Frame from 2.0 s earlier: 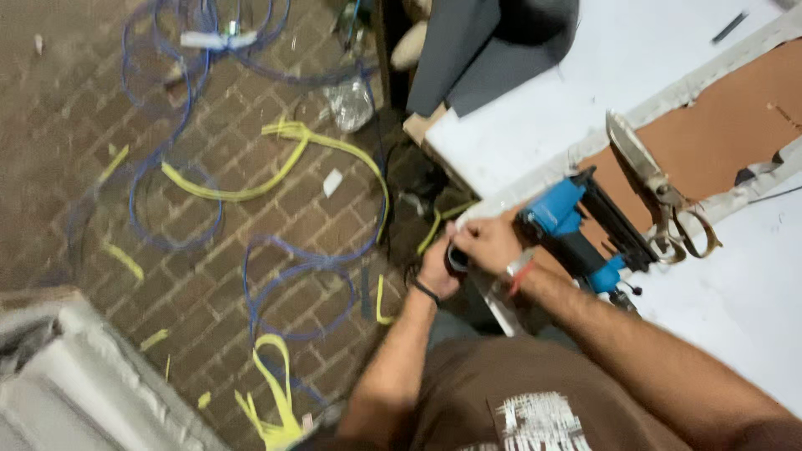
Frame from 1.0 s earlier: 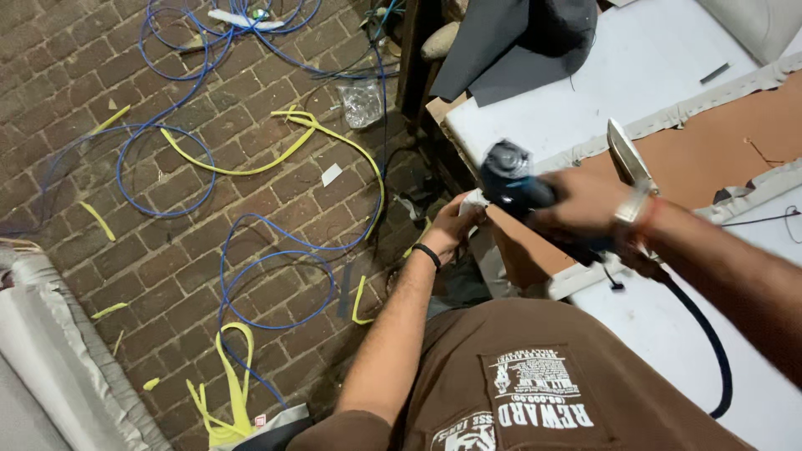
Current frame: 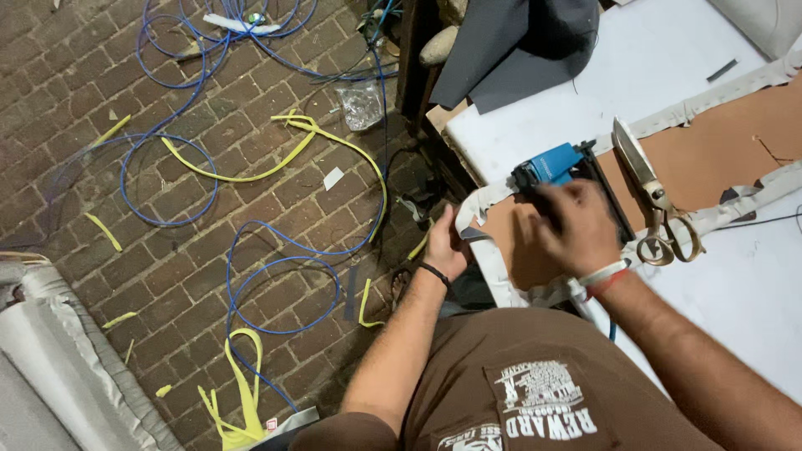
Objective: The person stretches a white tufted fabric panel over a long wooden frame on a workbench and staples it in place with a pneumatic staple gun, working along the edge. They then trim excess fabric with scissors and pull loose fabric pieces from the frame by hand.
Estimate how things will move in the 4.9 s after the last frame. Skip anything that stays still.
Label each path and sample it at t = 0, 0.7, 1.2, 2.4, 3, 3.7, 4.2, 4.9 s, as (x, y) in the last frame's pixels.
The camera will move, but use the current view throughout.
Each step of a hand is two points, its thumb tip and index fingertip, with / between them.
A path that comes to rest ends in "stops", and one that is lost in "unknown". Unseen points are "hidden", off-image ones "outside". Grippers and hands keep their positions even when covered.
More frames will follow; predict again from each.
blue pneumatic staple gun: (566, 185) (567, 199) (567, 199) (506, 191) (578, 190) (578, 190) (578, 190) (584, 188)
left hand: (451, 205)/(477, 200) (451, 220)/(467, 222) (462, 215)/(466, 201) (478, 214)/(468, 202) (453, 210)/(478, 209) (456, 228)/(464, 219) (463, 217)/(462, 201) (475, 209)/(470, 206)
right hand: (528, 224)/(539, 191) (464, 228)/(471, 236) (470, 212)/(476, 219) (515, 211)/(527, 197) (507, 225)/(523, 207) (470, 232)/(485, 221) (471, 210)/(477, 214) (570, 216)/(591, 191)

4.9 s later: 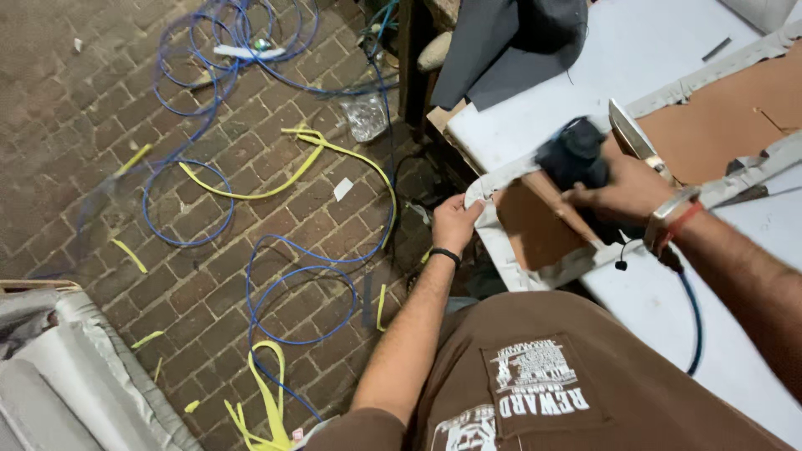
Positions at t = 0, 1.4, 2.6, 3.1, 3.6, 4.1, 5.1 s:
blue pneumatic staple gun: (584, 169) (573, 192) (573, 192) (574, 170) (511, 204) (553, 214) (755, 401)
long wooden panel with white fabric edging: (670, 150) (661, 153) (667, 155) (670, 160) (659, 152) (667, 163) (705, 211)
left hand: (481, 202)/(476, 200) (479, 227)/(476, 221) (482, 222)/(469, 196) (487, 218)/(477, 196) (484, 210)/(480, 186) (487, 217)/(483, 193) (496, 249)/(490, 221)
right hand: (574, 199)/(593, 173) (506, 232)/(509, 205) (491, 216)/(496, 209) (562, 200)/(596, 163) (544, 215)/(540, 209) (551, 242)/(565, 220) (577, 429)/(574, 444)

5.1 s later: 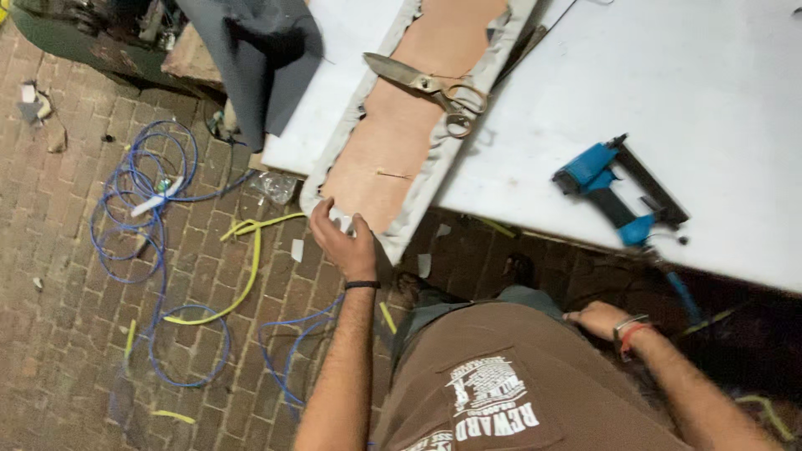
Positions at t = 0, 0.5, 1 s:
long wooden panel with white fabric edging: (424, 81) (455, 69) (455, 69)
left hand: (358, 217)/(332, 200) (441, 207)/(437, 193) (454, 173)/(457, 161)
right hand: (557, 313)/(570, 327) (613, 318)/(603, 306) (603, 327)/(602, 319)

